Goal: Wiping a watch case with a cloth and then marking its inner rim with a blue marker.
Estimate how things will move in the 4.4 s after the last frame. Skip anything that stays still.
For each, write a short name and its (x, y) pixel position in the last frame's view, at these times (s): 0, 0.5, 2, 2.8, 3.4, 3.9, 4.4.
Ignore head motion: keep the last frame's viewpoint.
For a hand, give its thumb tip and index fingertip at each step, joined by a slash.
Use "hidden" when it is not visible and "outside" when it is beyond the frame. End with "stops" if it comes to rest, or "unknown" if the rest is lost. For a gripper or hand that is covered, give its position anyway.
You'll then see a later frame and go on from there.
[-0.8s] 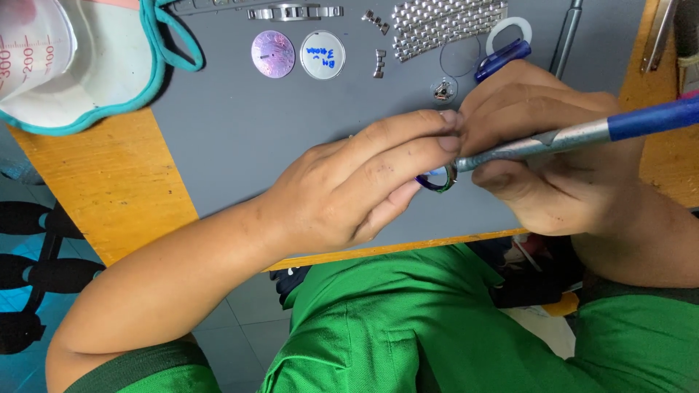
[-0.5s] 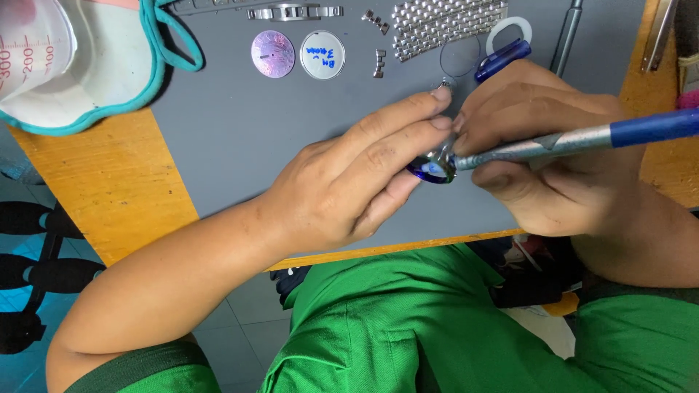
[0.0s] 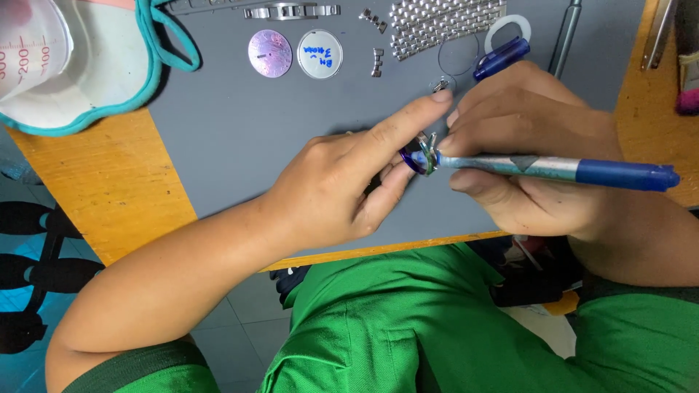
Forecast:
blue-coated metal watch case: (421, 156) (417, 153) (415, 150) (428, 170) (432, 180) (418, 164) (418, 168)
blue and silver marker: (552, 168) (544, 165) (546, 171) (570, 146) (573, 115) (567, 130) (572, 167)
left hand: (402, 162)/(431, 103) (427, 186)/(434, 112) (402, 155)/(426, 108) (380, 147)/(448, 142) (384, 160)/(455, 156) (424, 179)/(440, 126) (429, 208)/(446, 134)
right hand: (456, 180)/(448, 146) (449, 174)/(447, 143) (455, 151)/(463, 141) (476, 169)/(476, 151) (484, 158)/(505, 98) (487, 173)/(503, 134) (481, 195)/(490, 164)

